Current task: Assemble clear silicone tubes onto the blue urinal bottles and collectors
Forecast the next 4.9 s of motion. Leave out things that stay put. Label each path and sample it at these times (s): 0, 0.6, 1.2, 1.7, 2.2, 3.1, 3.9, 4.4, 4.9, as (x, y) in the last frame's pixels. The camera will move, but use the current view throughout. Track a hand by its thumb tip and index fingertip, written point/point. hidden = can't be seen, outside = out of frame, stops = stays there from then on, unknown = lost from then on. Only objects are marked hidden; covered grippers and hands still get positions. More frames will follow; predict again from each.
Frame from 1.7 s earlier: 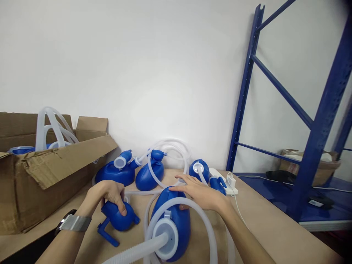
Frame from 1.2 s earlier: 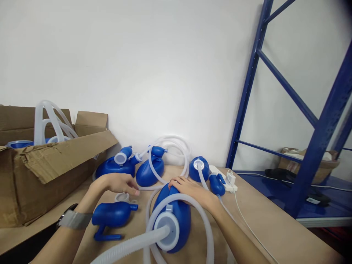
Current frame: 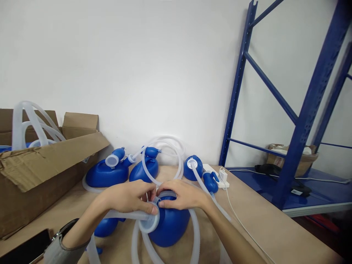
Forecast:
large blue urinal bottle: (171, 221) (169, 221) (172, 219) (173, 220) (173, 217) (173, 218) (172, 217) (174, 218) (176, 215)
clear corrugated tube with cap: (137, 215) (137, 213) (145, 212) (147, 214) (146, 219) (128, 221) stops
white silicone ring: hidden hidden hidden hidden (153, 207) (153, 208) (154, 202) (149, 200) (111, 187)
left hand: (159, 211)/(152, 204) (159, 208)/(151, 202) (162, 197)/(155, 196) (164, 188)/(158, 201) (145, 194)/(143, 205) (159, 197)/(150, 203) (159, 208)/(151, 214) (154, 207)/(143, 212) (113, 188)/(108, 195)
right hand: (160, 206)/(154, 197) (158, 196)/(156, 198) (154, 196)/(156, 197) (158, 234)/(154, 202) (156, 229)/(155, 201) (156, 225)/(160, 201) (156, 217)/(160, 199) (155, 226)/(159, 200) (154, 217)/(158, 193)

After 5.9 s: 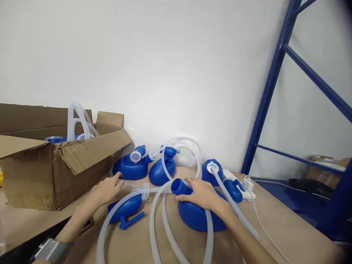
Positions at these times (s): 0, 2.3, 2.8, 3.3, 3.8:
large blue urinal bottle: (198, 213) (204, 219) (204, 219) (204, 219) (215, 223)
small blue collector with handle: (125, 208) hidden hidden (125, 211) (159, 175)
white silicone ring: hidden hidden hidden (109, 209) (134, 170)
right hand: (176, 196)/(183, 182) (184, 191)/(181, 180) (185, 187)/(181, 181) (184, 191)/(181, 180) (189, 202)/(186, 156)

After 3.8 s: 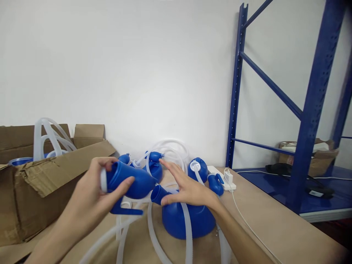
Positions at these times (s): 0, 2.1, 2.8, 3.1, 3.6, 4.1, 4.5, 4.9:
small blue collector with handle: (131, 182) (100, 204) stops
white silicone ring: (103, 180) hidden hidden hidden (91, 201) stops
white silicone ring: (125, 205) (125, 205) (123, 202) (148, 189) (150, 191) (148, 192) (151, 192) (150, 192)
right hand: (160, 203)/(160, 159) (171, 189)/(169, 192) (173, 186)/(169, 186) (173, 190)/(167, 192) (175, 191)/(170, 194) (175, 191)/(172, 195) (174, 191)/(173, 196) (174, 193)/(170, 195)

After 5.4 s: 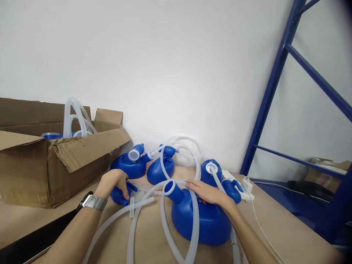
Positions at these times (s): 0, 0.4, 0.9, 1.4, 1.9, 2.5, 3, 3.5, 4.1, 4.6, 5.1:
large blue urinal bottle: (200, 217) (198, 216) (208, 217) stops
small blue collector with handle: (120, 194) (122, 173) (189, 171) (212, 162) (204, 166) (200, 167) (198, 165) (200, 168) (197, 169) (183, 194) (144, 225)
clear corrugated tube with cap: (123, 210) (123, 210) (123, 210) (134, 194) (143, 181) (160, 161) (169, 161) (171, 164) (162, 159) (153, 177) (164, 184)
white silicone ring: (130, 174) (151, 162) (183, 144) (195, 146) (183, 163) (181, 166) (179, 164) (183, 167) (178, 168) (162, 202) (127, 233)
left hand: (126, 199)/(129, 184) (130, 181)/(131, 159) (187, 200)/(190, 147) unknown
right hand: (186, 182)/(183, 185) (185, 178)/(184, 175) (188, 185)/(191, 142) (210, 170)/(209, 141) (208, 170)/(203, 151) (206, 163)/(198, 155) (206, 157)/(195, 155) (210, 156)/(197, 156) (204, 161)/(195, 157) (190, 196)/(182, 178) (143, 226)/(145, 209)

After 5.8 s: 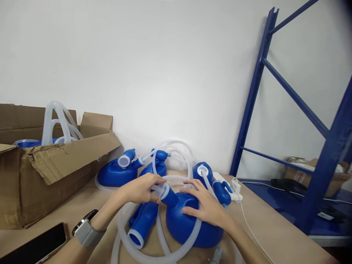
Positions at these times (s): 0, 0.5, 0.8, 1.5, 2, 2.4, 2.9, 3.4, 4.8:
large blue urinal bottle: (191, 220) (193, 222) (193, 222) (178, 229) (180, 227) (173, 230) (188, 220) (186, 219) (196, 235)
clear corrugated tube with cap: (156, 188) (157, 188) (157, 191) (145, 203) (146, 203) (145, 204) (147, 208) (147, 207) (147, 196)
left hand: (160, 203)/(168, 183) (163, 205)/(170, 184) (165, 210)/(172, 186) (156, 196)/(169, 191) (157, 199)/(167, 192) (148, 210)/(169, 190) (148, 221)/(170, 194) (149, 220)/(170, 196) (169, 173)/(181, 164)
right hand: (183, 212)/(180, 191) (187, 208)/(183, 198) (185, 208)/(184, 200) (175, 208)/(176, 202) (174, 199)/(174, 195) (161, 207)/(159, 200) (159, 210)/(159, 201) (162, 222)/(162, 199) (185, 214)/(183, 190)

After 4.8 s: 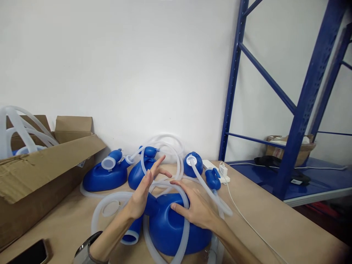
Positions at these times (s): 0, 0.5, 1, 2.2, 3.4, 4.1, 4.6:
clear corrugated tube with cap: (128, 196) (121, 193) (119, 193) (110, 201) (113, 201) stops
left hand: (148, 168)/(164, 157) (162, 179)/(161, 177) (156, 188)/(154, 200) (153, 194)/(155, 196) (152, 191)/(154, 194) (153, 193)/(153, 195) (153, 195)/(154, 196)
right hand: (172, 204)/(171, 182) (171, 203)/(171, 181) (170, 203)/(171, 180) (155, 198)/(153, 188) (156, 204)/(152, 188) (154, 205)/(151, 190) (156, 205)/(151, 187)

